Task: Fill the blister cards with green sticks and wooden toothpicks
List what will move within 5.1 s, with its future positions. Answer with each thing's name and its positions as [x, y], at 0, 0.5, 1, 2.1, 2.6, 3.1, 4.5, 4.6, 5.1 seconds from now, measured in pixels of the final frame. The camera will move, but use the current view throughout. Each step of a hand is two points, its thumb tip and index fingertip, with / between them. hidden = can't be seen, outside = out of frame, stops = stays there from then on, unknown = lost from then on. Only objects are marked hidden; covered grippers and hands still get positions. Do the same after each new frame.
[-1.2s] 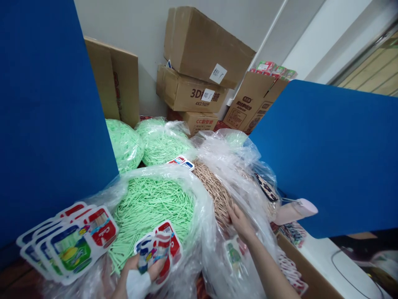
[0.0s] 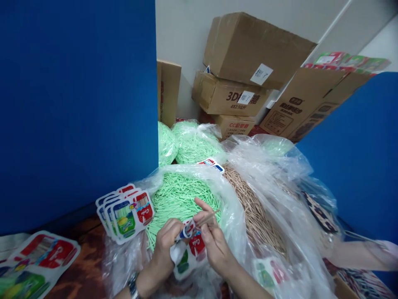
soda-print candy packet: [188, 230] [184, 228] [181, 252] [195, 250] [193, 247] [192, 243] [185, 230] [186, 225] [186, 224]
bunch of brown sticks: [206, 218] [192, 223] hidden hidden hidden hidden hidden hidden hidden
bunch of green sticks: hidden hidden hidden hidden hidden [212, 197] [197, 215] [192, 218] hidden
left hand: [187, 234]/[186, 242] [188, 237]/[186, 235] [183, 256]/[180, 262] [190, 263]/[182, 269] [191, 258]/[181, 268] [190, 253]/[178, 259] [185, 233]/[183, 243] [186, 232]/[183, 241] [175, 226]/[180, 237]
right hand: [201, 227]/[194, 219] [197, 229]/[189, 211] [179, 255]/[189, 254] [206, 208]/[204, 204] [211, 197]/[208, 199] [210, 195]/[212, 199] [194, 221]/[187, 216] [197, 219]/[193, 201] [198, 211]/[200, 212]

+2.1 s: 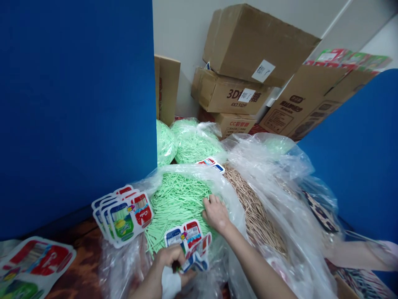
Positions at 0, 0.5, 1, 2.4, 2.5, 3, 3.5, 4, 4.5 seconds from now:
soda-print candy packet: [195, 253] [193, 251] [192, 247] [185, 234] [186, 229] [186, 228] [180, 233] [172, 239] [127, 218]
bunch of green sticks: hidden hidden [213, 198] [198, 219] [193, 222] hidden hidden hidden hidden
left hand: [190, 267]/[182, 275] [191, 263]/[181, 273] [191, 258]/[178, 264] [186, 237]/[183, 248] [186, 237]/[184, 246] [175, 231]/[180, 242] [179, 237]/[173, 232] [169, 241]/[170, 235] [125, 217]/[102, 205]
right hand: [206, 209]/[204, 205] [212, 197]/[209, 200] [210, 196]/[212, 200] [195, 227]/[187, 220] [198, 224]/[194, 204] [199, 214]/[201, 214] [194, 219]/[195, 220] [189, 227]/[188, 223] [194, 232]/[195, 222]

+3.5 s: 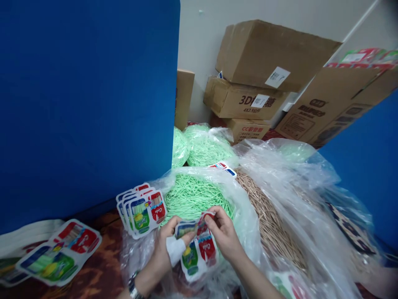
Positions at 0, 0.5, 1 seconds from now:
soda-print candy packet: [193, 228] [186, 233] [146, 211]
left hand: [192, 232]/[187, 227] [183, 234]/[184, 230] [144, 211]/[126, 197]
right hand: [207, 217]/[208, 218] [202, 223]/[201, 220] [205, 232]/[207, 223]

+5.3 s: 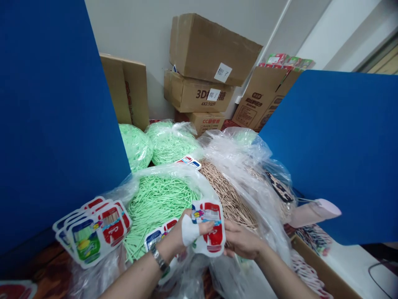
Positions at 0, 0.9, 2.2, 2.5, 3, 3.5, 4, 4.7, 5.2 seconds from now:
soda-print candy packet: hidden [170, 233] [153, 249] [153, 253] [160, 252] [164, 251] [167, 252] [170, 252] [170, 252]
right hand: [215, 232]/[211, 234] [191, 208]/[185, 206] [151, 254]/[166, 250] [155, 246]/[163, 251] [192, 203]/[188, 200] [195, 213]/[197, 208] [195, 207]/[197, 207] [187, 198]/[188, 194] [184, 192]/[184, 192]

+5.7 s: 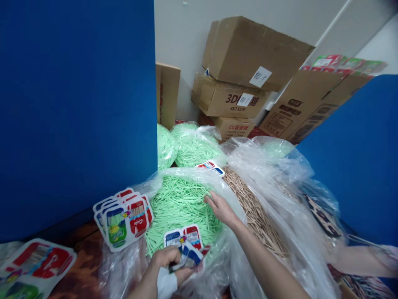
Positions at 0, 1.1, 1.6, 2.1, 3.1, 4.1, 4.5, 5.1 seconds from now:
soda-print candy packet: [192, 256] [189, 237] [191, 235] [186, 236] [183, 231] [172, 237] [156, 249] [134, 224]
bunch of green sticks: hidden [217, 207] [213, 213] [200, 222] [174, 222] [161, 229] [143, 243] [123, 221]
left hand: [186, 268]/[174, 273] [188, 241]/[185, 251] [189, 243]/[187, 248] [187, 240]/[188, 242] [170, 223]/[171, 226] [166, 237]/[167, 232] [150, 247]/[151, 244] [126, 227]/[120, 223]

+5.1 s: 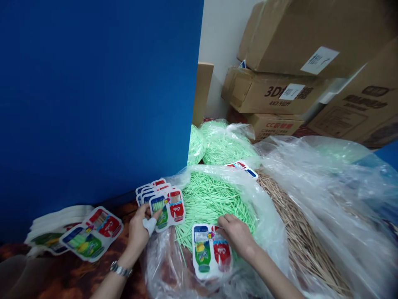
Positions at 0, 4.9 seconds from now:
left hand: [161, 210]/[156, 206] [231, 256]/[222, 259]
right hand: [222, 226]/[222, 228] [313, 249]/[308, 255]

